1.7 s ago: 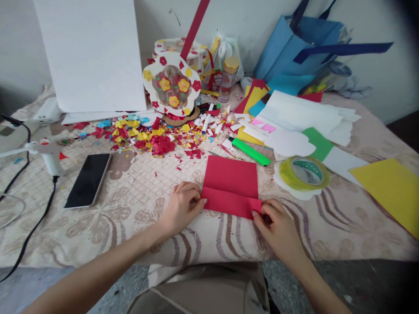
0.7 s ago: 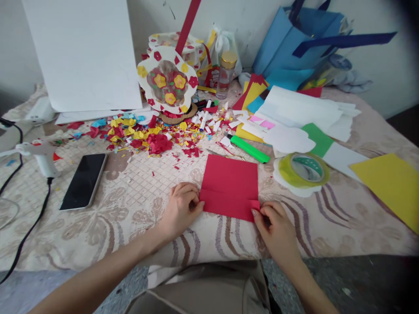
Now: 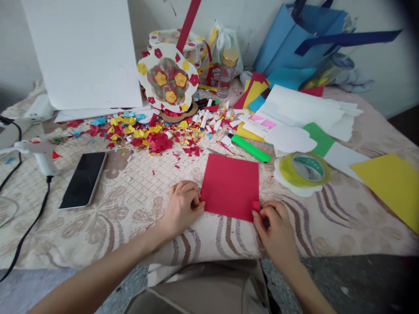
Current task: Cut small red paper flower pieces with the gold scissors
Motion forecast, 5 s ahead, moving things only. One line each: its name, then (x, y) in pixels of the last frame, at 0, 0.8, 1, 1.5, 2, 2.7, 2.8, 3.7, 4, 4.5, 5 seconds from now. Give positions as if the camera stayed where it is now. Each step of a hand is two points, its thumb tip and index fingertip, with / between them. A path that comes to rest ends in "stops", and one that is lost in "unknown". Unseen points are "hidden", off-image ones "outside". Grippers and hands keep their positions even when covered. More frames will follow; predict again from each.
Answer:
red paper sheet: (231, 186) (231, 185) (230, 186) (230, 186) (231, 186) (233, 191) (233, 190) (185, 189) (195, 196) (195, 198) (192, 195)
green utility knife: (249, 148) (249, 148) (249, 148) (249, 148) (249, 148) (249, 148) (249, 148) (245, 144) (249, 144) (238, 157) (246, 143)
left hand: (200, 202)/(196, 208) (211, 219)/(235, 216) (200, 223)/(220, 216) (189, 226)/(206, 211) (190, 227)/(205, 210) (180, 216)/(199, 206) (188, 219)/(201, 200) (187, 230)/(196, 225) (213, 242)/(216, 225) (206, 218)/(226, 204) (208, 214)/(220, 197)
right hand: (256, 212)/(261, 220) (257, 211)/(260, 197) (257, 212)/(259, 198) (263, 215)/(260, 202) (222, 247)/(221, 215) (269, 230)/(257, 223) (272, 229)/(259, 224) (248, 152)/(248, 141) (254, 150)/(253, 139) (238, 165)/(242, 161) (244, 150)/(246, 147)

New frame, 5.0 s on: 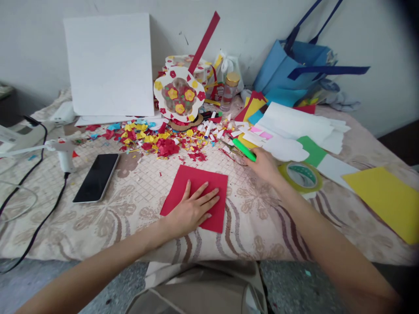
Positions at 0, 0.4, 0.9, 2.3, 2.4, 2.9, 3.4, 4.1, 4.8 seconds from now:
green utility knife: (245, 151) (251, 178) (249, 263) (248, 261) (248, 260) (249, 263) (249, 260) (249, 250) (250, 237)
left hand: (210, 214)/(222, 199) (204, 197)/(214, 187) (205, 192)/(218, 183) (222, 215)/(226, 196) stops
right hand: (244, 157)/(246, 155) (254, 188)/(251, 172) (264, 277)/(245, 250) (262, 282)/(245, 255) (262, 283)/(244, 255) (260, 281)/(244, 253) (263, 279)/(247, 254) (264, 269)/(247, 246) (263, 257)/(247, 234)

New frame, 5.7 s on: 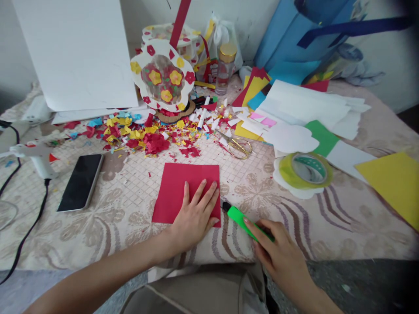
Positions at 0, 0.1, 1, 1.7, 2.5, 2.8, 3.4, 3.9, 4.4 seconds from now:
red paper sheet: hidden hidden hidden hidden hidden hidden (184, 195) (192, 163) (283, 122)
red paper strip: hidden hidden hidden hidden hidden hidden hidden (206, 226) (203, 196)
green utility knife: (245, 223) (245, 222) (243, 210) (242, 195) (238, 181) (245, 175) (253, 149) stops
right hand: (260, 242)/(245, 221) (259, 240)/(244, 220) (256, 225)/(243, 205) (252, 210)/(240, 193) (249, 195)/(238, 179) (251, 185)/(244, 170) (209, 175)/(207, 174) (213, 146)/(216, 145) (294, 115)/(291, 112)

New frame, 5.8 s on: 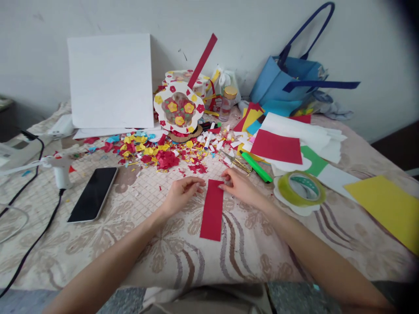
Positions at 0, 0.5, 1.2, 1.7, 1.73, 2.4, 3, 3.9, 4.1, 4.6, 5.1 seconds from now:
red paper strip: (213, 210) (214, 203) (231, 187) (229, 194) (229, 192) (223, 178) (228, 186) (226, 186) (227, 185) stops
left hand: (201, 184)/(205, 183) (208, 197)/(207, 190) (208, 194)/(212, 199) (213, 206)/(208, 207) (213, 205)/(207, 206) (206, 200)/(208, 196) (202, 188)/(197, 189) (203, 190)/(199, 185) (203, 192)/(199, 184) (203, 190)/(197, 184) (200, 186)/(198, 183)
right hand: (222, 186)/(222, 180) (224, 177)/(229, 177) (241, 163)/(235, 176) (248, 160)/(231, 173) (249, 160)/(230, 172) (220, 182)/(221, 184) (213, 188)/(214, 202) (209, 191)/(212, 202) (211, 189)/(214, 201) (212, 191)/(216, 205) (213, 188)/(218, 200)

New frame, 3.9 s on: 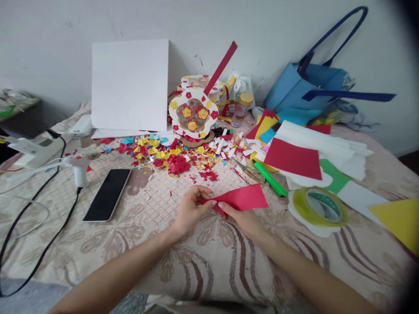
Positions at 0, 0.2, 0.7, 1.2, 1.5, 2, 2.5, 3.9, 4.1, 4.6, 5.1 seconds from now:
red paper strip: (240, 198) (241, 198) (241, 198) (243, 197) (243, 194) (240, 194) (239, 192) (236, 191) (237, 189) (236, 189) (232, 185)
left hand: (216, 201)/(211, 195) (216, 203)/(211, 194) (216, 201)/(209, 193) (212, 197)/(210, 192) (208, 191)/(212, 189) (218, 202)/(216, 208) (217, 200)/(215, 208) (219, 203)/(217, 207) (214, 196)/(218, 208) (209, 189)/(212, 200) (216, 199)/(212, 200)
right hand: (221, 202)/(223, 213) (223, 200)/(226, 212) (224, 201)/(227, 216) (225, 198)/(229, 211) (227, 198)/(229, 203) (224, 200)/(225, 208) (224, 199)/(223, 206) (219, 202)/(222, 212) (221, 200)/(225, 211) (220, 201)/(224, 210) (223, 199)/(224, 207)

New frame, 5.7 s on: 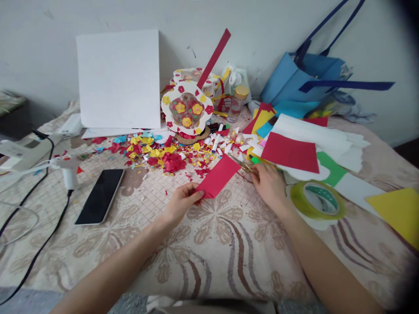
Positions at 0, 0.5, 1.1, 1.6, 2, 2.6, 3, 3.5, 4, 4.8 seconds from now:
red paper strip: (217, 177) (211, 176) (221, 184) (228, 171) (241, 172) (215, 156) (224, 160) (226, 168) (225, 168) (220, 168)
gold scissors: (245, 167) (247, 163) (257, 171) (270, 170) (258, 181) (229, 200) (229, 199) (227, 199) stops
left hand: (207, 191)/(203, 193) (203, 187)/(197, 184) (210, 196)/(204, 192) (212, 177)/(207, 179) (231, 186)/(224, 182) (200, 164)/(199, 167) (208, 169)/(207, 171) (212, 173)/(210, 176) stops
right hand: (253, 173)/(251, 171) (253, 172)/(252, 165) (240, 176)/(245, 177) (249, 179)/(250, 178) (234, 186)/(236, 191) (225, 218)/(222, 211) (226, 207)/(223, 214) (225, 206)/(221, 214) (224, 206)/(222, 214) (222, 204)/(222, 216)

